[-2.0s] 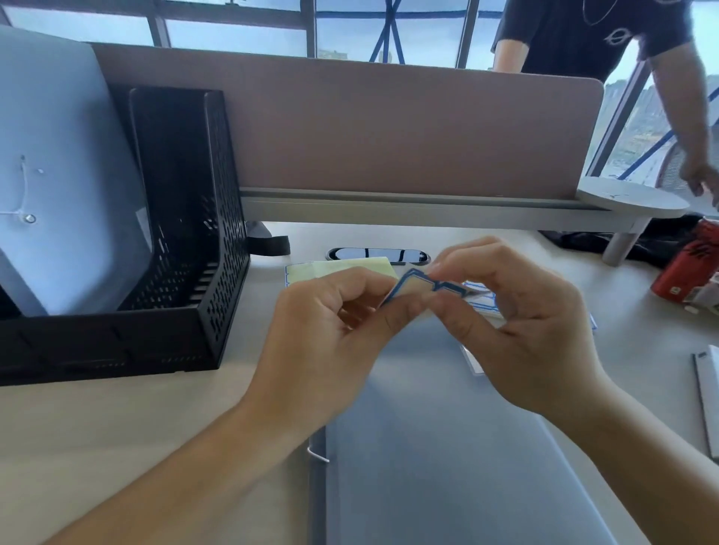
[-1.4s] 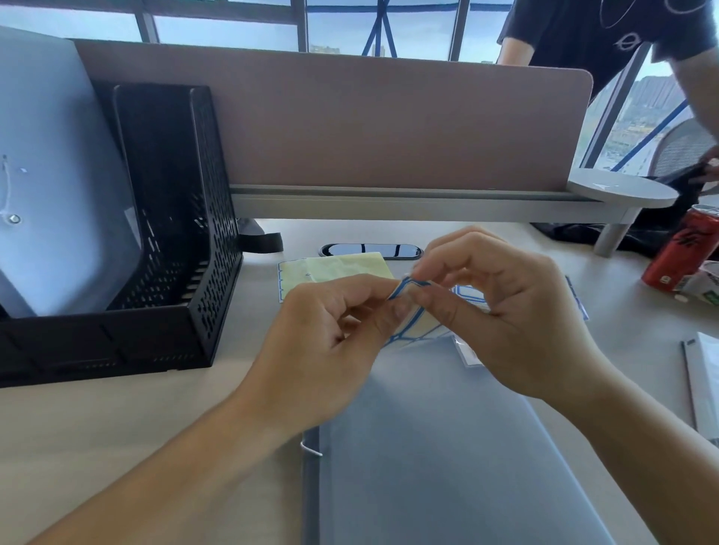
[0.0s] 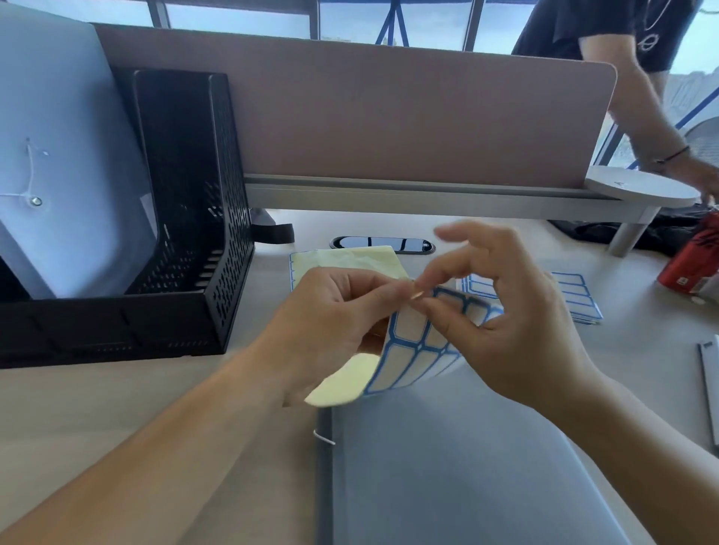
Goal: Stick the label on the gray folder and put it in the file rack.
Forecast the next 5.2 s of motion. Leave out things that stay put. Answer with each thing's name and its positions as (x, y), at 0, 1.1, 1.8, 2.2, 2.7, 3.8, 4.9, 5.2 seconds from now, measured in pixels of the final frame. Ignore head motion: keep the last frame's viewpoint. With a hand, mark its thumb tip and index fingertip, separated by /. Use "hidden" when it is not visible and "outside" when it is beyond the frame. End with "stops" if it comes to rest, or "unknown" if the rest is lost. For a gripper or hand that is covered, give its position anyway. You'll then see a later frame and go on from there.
sheet of blue-bordered labels: (413, 351) (416, 348) (367, 274) (361, 222) (355, 277) stops
blue-bordered white label: (410, 323) (414, 318) (405, 307) (416, 316) (407, 329) (400, 351) (337, 338) (339, 343)
blue-bordered white label: hidden hidden (347, 233) (308, 216) (309, 276) stops
left hand: (418, 287)/(427, 306) (404, 284)/(425, 299) (315, 245)/(328, 245) (312, 233)/(309, 227) (336, 298)/(322, 280) (384, 357)/(375, 305) (332, 393)/(329, 353) (337, 400)/(331, 364)
right hand: (417, 295)/(432, 243) (428, 283)/(437, 289) (417, 294)/(435, 304) (423, 315)/(437, 321) (414, 324)/(427, 331) (412, 342)/(414, 343) (343, 324)/(347, 336) (347, 329)/(351, 343)

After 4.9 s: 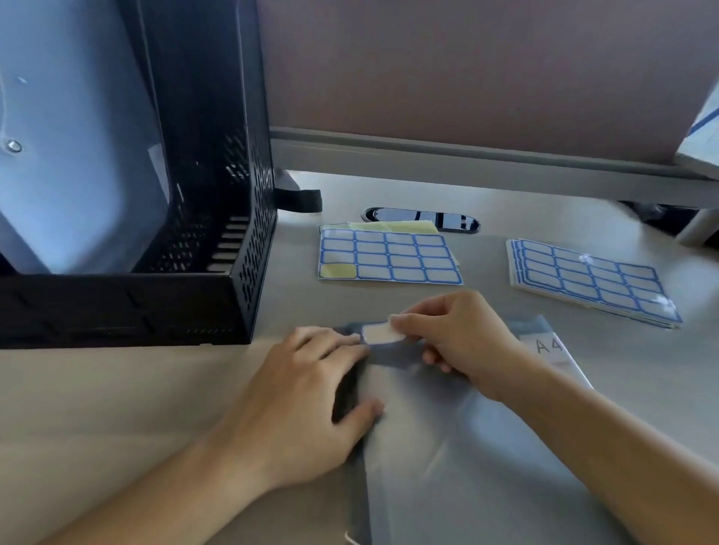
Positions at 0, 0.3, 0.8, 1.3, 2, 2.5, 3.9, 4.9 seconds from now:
blue-bordered white label: (382, 333) (384, 338) (384, 338) (383, 339) (387, 339) (388, 340) (399, 339) (392, 341)
left hand: (384, 405)/(372, 349) (389, 413)/(375, 363) (389, 415)/(366, 373) (387, 413)/(366, 374) (387, 410)/(375, 353) (394, 406)/(384, 335) (435, 400)/(406, 333) (437, 413)/(414, 337)
right hand: (390, 316)/(394, 330) (394, 322)/(398, 339) (394, 322)/(397, 339) (394, 321)/(398, 339) (394, 323)/(397, 338) (395, 325)/(399, 339) (422, 320)/(407, 315) (431, 319)/(415, 319)

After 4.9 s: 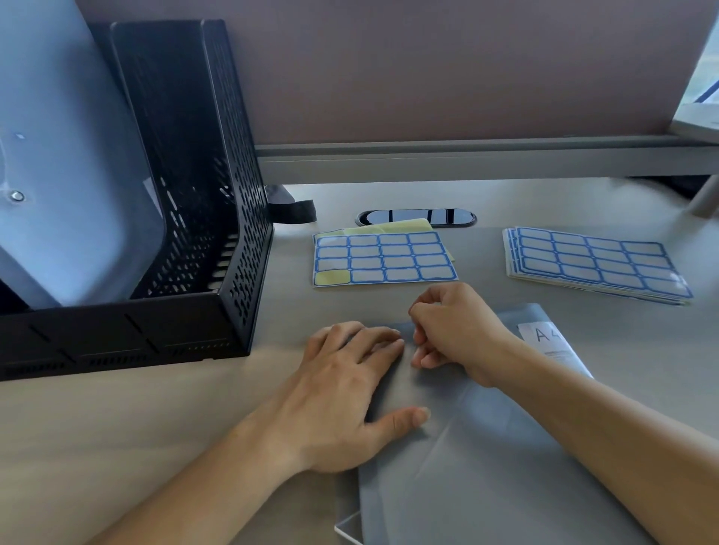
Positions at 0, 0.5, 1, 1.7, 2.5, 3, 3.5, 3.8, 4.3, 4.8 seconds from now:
blue-bordered white label: (381, 342) (378, 343) (378, 343) (378, 343) (340, 247) outside hidden hidden hidden outside
translucent gray folder: (477, 444) (477, 444) (477, 444) (477, 444) (482, 392) (437, 306) (157, 229) hidden outside outside
left hand: (425, 409)/(406, 336) (389, 398)/(371, 342) (386, 397)/(373, 340) (366, 386)/(349, 326) (367, 373)/(360, 345) (335, 258)/(361, 201) unknown
right hand: (423, 316)/(407, 318) (404, 316)/(392, 320) (390, 359)/(376, 330) (431, 331)/(429, 285) (564, 287)/(591, 245) (480, 306)/(570, 151) unknown

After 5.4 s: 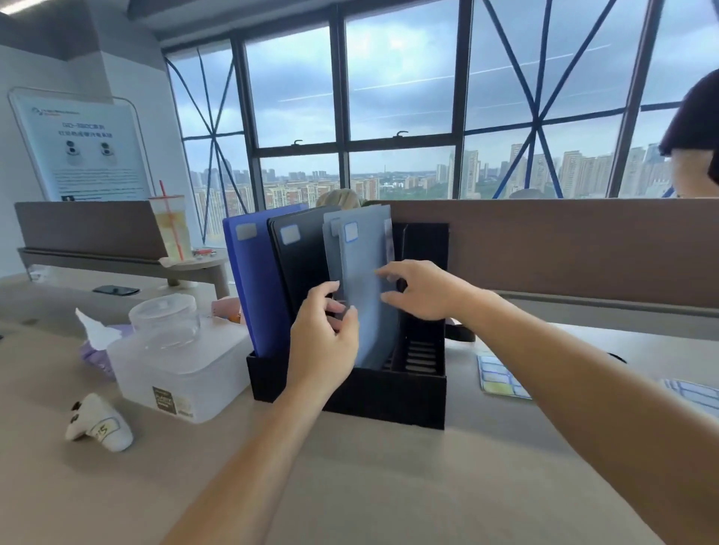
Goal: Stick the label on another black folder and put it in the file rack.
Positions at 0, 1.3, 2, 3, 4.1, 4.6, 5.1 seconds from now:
sheet of blue-bordered labels: (502, 378) (502, 378) (502, 378) (502, 378) (502, 378) (523, 378) (530, 390)
black folder: hidden hidden outside outside outside (653, 539) (653, 539)
left hand: (351, 305)/(342, 281) outside outside outside (552, 449)/(525, 423) (541, 446)/(526, 418) (542, 445)/(529, 412)
right hand: (383, 295)/(376, 270) outside outside outside (572, 471)/(564, 432) (557, 398)/(584, 394) (568, 409)/(612, 401)

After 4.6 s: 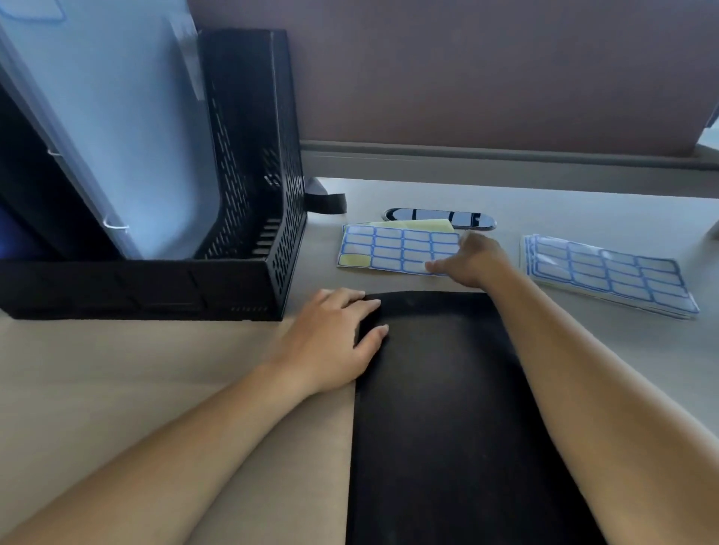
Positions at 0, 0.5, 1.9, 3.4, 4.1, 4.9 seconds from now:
sheet of blue-bordered labels: (402, 249) (406, 259) (417, 257) (415, 324) (442, 322) (495, 396)
blue-bordered white label: (356, 248) (359, 261) (398, 248) (408, 286) (420, 279) hidden
left hand: (385, 323)/(378, 293) (386, 322)/(380, 287) (421, 301)/(402, 213) (419, 270)/(380, 272) (395, 305)/(408, 329) (455, 324)/(471, 325)
right hand: (420, 266)/(449, 259) (428, 277)/(470, 264) (425, 289)/(413, 211) (428, 304)/(424, 296) (448, 273)/(438, 259) (428, 316)/(427, 282)

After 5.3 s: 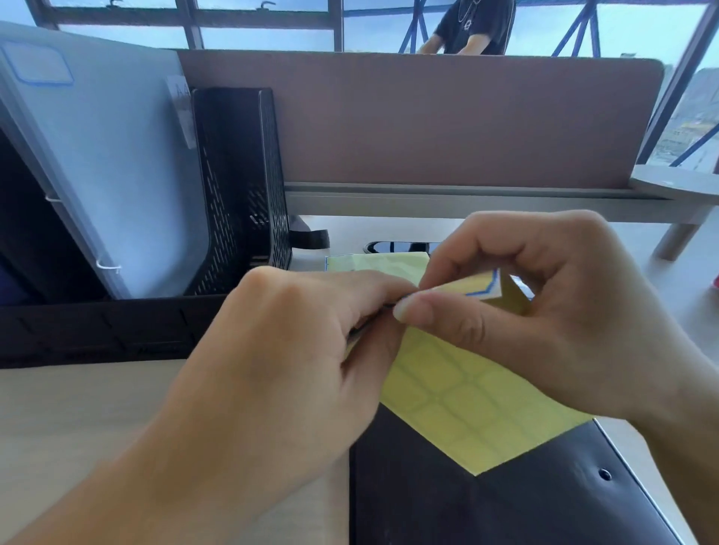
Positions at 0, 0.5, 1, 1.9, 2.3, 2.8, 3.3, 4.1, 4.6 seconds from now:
sheet of blue-bordered labels: (472, 382) (438, 373) (406, 351) (400, 331) (382, 285) (422, 250) (382, 245) (375, 261) (375, 273)
blue-bordered white label: hidden hidden (405, 284) (415, 302) (421, 271) (401, 287) (396, 266) (397, 276) (440, 275)
left hand: (408, 305)/(426, 306) (455, 308)/(432, 288) (442, 299)/(427, 262) (414, 301)/(399, 286) (434, 275)/(368, 294) (387, 281)/(408, 285) (363, 261)/(384, 261) (355, 266)/(352, 262) (331, 269)/(337, 265)
right hand: (401, 317)/(426, 306) (435, 273)/(437, 280) (439, 263)/(431, 265) (435, 291)/(430, 305) (427, 272)/(427, 291) (398, 277)/(395, 296) (417, 266)/(412, 291) (409, 274)/(406, 287) (446, 270)/(439, 275)

